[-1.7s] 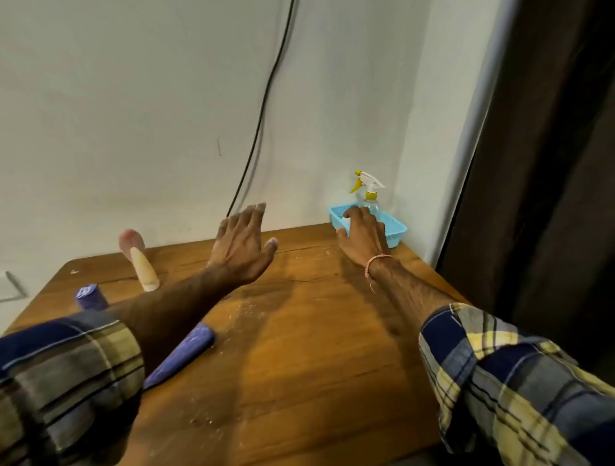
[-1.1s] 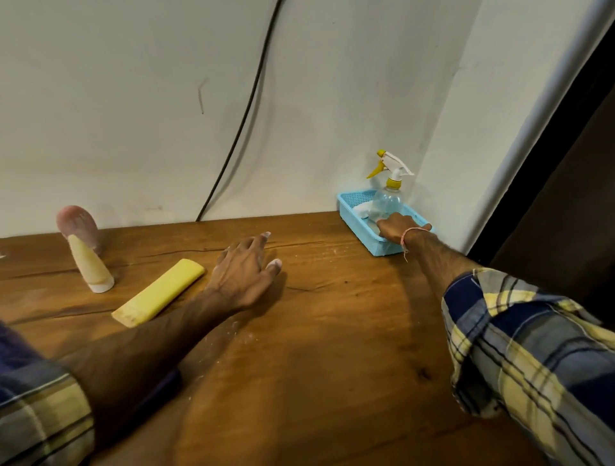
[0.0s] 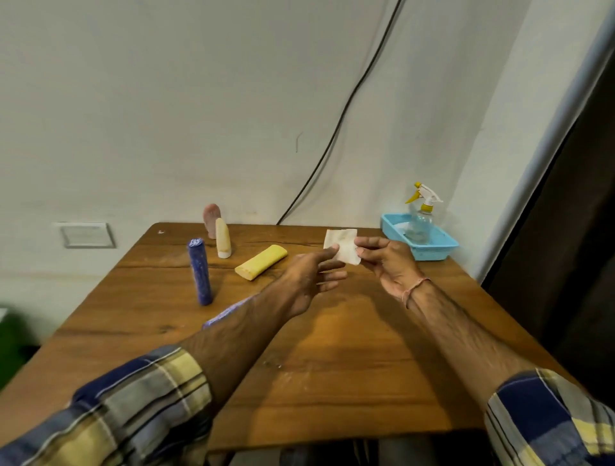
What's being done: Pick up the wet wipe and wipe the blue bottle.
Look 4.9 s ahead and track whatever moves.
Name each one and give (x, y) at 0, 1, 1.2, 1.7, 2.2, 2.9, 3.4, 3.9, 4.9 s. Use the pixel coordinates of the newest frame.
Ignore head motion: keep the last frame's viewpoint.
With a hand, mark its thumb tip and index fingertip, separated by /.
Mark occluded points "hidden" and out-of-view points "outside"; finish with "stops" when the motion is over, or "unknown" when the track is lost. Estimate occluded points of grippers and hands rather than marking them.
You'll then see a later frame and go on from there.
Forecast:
blue bottle: (229, 311) (253, 309) (284, 308) (314, 301) stops
white wet wipe: (343, 245) (317, 299) (335, 295) (348, 299) (338, 301) (338, 303) (340, 304) (345, 304) (345, 299)
left hand: (335, 255)/(337, 258) (227, 334)/(216, 324) (255, 327)/(248, 312) (285, 314)/(280, 300) stops
right hand: (353, 258)/(353, 246) (314, 300)/(316, 292) (331, 298)/(329, 291) (353, 304)/(345, 294) (355, 307)/(341, 295) (353, 309)/(339, 297) (351, 309)/(342, 298) (349, 311)/(340, 300) (351, 306)/(341, 294)

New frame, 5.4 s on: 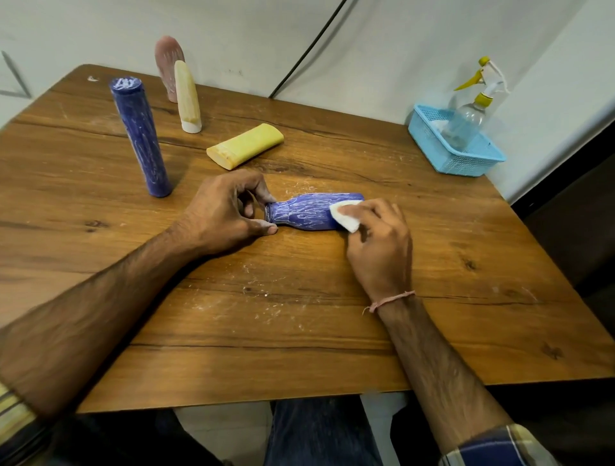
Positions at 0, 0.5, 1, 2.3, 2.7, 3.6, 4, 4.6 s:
blue bottle: (314, 211) (311, 211) (315, 212) (308, 213) (285, 217) (313, 214) (303, 216) (310, 215)
white wet wipe: (345, 215) (333, 217) (363, 201) (328, 205) (302, 210) (337, 205) (322, 210) (332, 211)
right hand: (369, 221)/(355, 203) (356, 224)/(337, 206) (369, 214)/(362, 190) (347, 215)/(332, 187) (324, 218)/(303, 195) (348, 220)/(326, 191) (341, 224)/(313, 198) (351, 225)/(326, 200)

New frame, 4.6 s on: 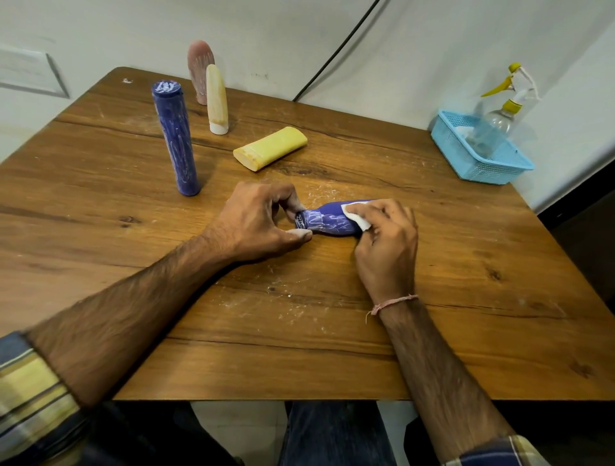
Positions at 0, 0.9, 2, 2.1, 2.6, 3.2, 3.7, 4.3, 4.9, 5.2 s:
blue bottle: (334, 218) (343, 204) (329, 211) (347, 205) (334, 210) (330, 208) (341, 201) (330, 211) (330, 206) (332, 205)
white wet wipe: (356, 215) (330, 213) (343, 215) (320, 223) (351, 214) (346, 210) (335, 211) (341, 204) (344, 198) (346, 194)
left hand: (311, 232)/(303, 212) (306, 231)/(301, 207) (315, 229)/(304, 212) (313, 228)/(303, 213) (316, 226)/(300, 214) (316, 222)/(297, 220) (316, 222)/(295, 224) (314, 226)/(297, 220) (316, 219)/(294, 223) (314, 219)/(293, 225)
right hand: (374, 230)/(350, 204) (354, 225)/(330, 200) (356, 228)/(332, 204) (342, 232)/(316, 212) (363, 229)/(339, 203) (359, 226)/(338, 202) (353, 224)/(333, 207) (368, 218)/(344, 194) (362, 216)/(346, 191) (364, 215)/(345, 187)

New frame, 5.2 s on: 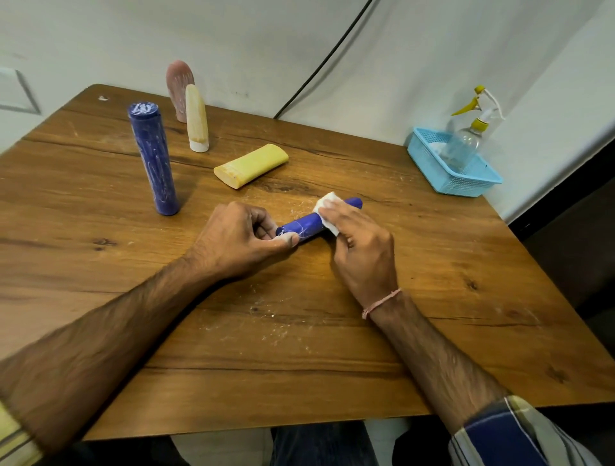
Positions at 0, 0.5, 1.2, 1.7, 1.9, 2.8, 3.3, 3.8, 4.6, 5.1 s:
blue bottle: (313, 222) (309, 220) (322, 208) (316, 205) (298, 220) (312, 216) (305, 222) (288, 218) (280, 208) (277, 214)
white wet wipe: (328, 210) (325, 199) (292, 220) (294, 224) (309, 210) (305, 223) (318, 219) (281, 203) stops
left hand: (297, 236)/(276, 243) (303, 237)/(271, 243) (289, 246)/(279, 221) (289, 247)/(278, 223) (289, 245)/(279, 221) (290, 247)/(279, 227) (290, 244)/(279, 227) (288, 226)/(271, 199) (296, 224)/(278, 202) (294, 225)/(276, 204)
right hand: (345, 231)/(326, 204) (337, 209)/(320, 194) (318, 232)/(301, 214) (313, 233)/(295, 219) (327, 223)/(309, 208) (318, 234)/(300, 222) (330, 229)/(314, 213) (296, 216)/(283, 204) (305, 219)/(295, 208) (302, 230)/(291, 219)

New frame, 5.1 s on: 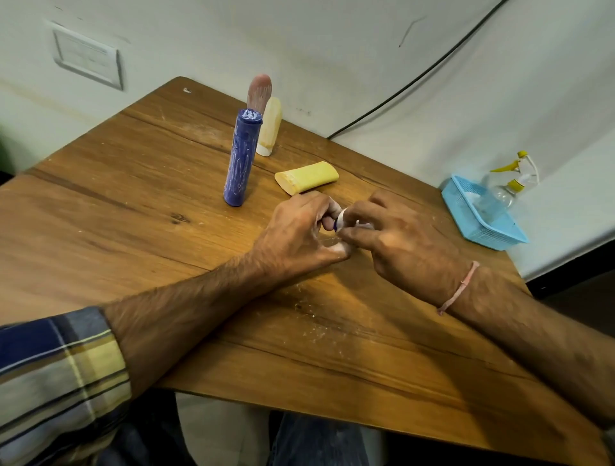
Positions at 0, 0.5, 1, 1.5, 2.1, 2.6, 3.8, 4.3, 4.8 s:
blue bottle: (338, 226) (357, 227) (335, 235) (357, 230) (360, 240) (363, 243) (365, 243) (369, 244) (358, 245)
white wet wipe: (344, 220) (395, 236) (344, 225) (354, 243) (354, 230) (359, 232) (363, 240) (340, 254) (370, 243)
left hand: (351, 239)/(338, 217) (344, 240)/(332, 220) (343, 246)/(329, 230) (345, 246)/(332, 231) (337, 255)/(329, 238) (333, 262)/(332, 242) (336, 258)/(324, 249) (337, 259)/(324, 251) (341, 256)/(326, 252)
right hand: (360, 245)/(349, 233) (404, 241)/(389, 225) (357, 240)/(343, 219) (374, 252)/(358, 239) (379, 255)/(363, 230) (374, 255)/(357, 233) (371, 265)/(353, 240) (361, 267)/(342, 251) (386, 257)/(375, 237)

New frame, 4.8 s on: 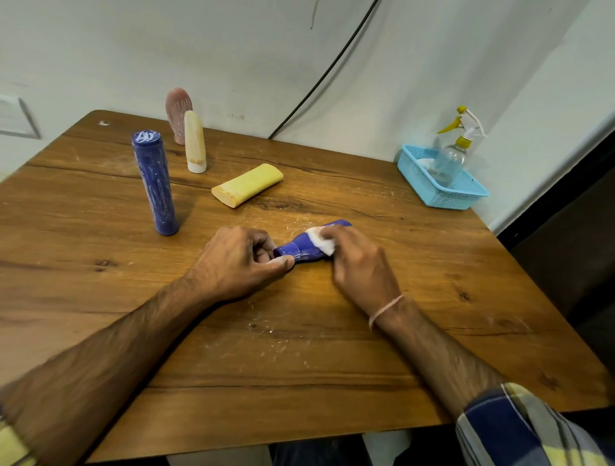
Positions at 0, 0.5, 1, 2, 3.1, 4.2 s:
blue bottle: (307, 244) (313, 241) (314, 236) (302, 232) (304, 229) (320, 184)
white wet wipe: (321, 239) (348, 228) (356, 220) (319, 235) (320, 263) (352, 238)
left hand: (292, 260)/(277, 260) (292, 249)/(275, 260) (290, 245)/(273, 264) (305, 266)/(272, 261) (287, 261)/(287, 236) (307, 169)/(300, 157)
right hand: (341, 248)/(324, 231) (364, 237)/(351, 220) (364, 226)/(356, 211) (325, 242)/(319, 224) (327, 254)/(319, 239) (350, 233)/(355, 219)

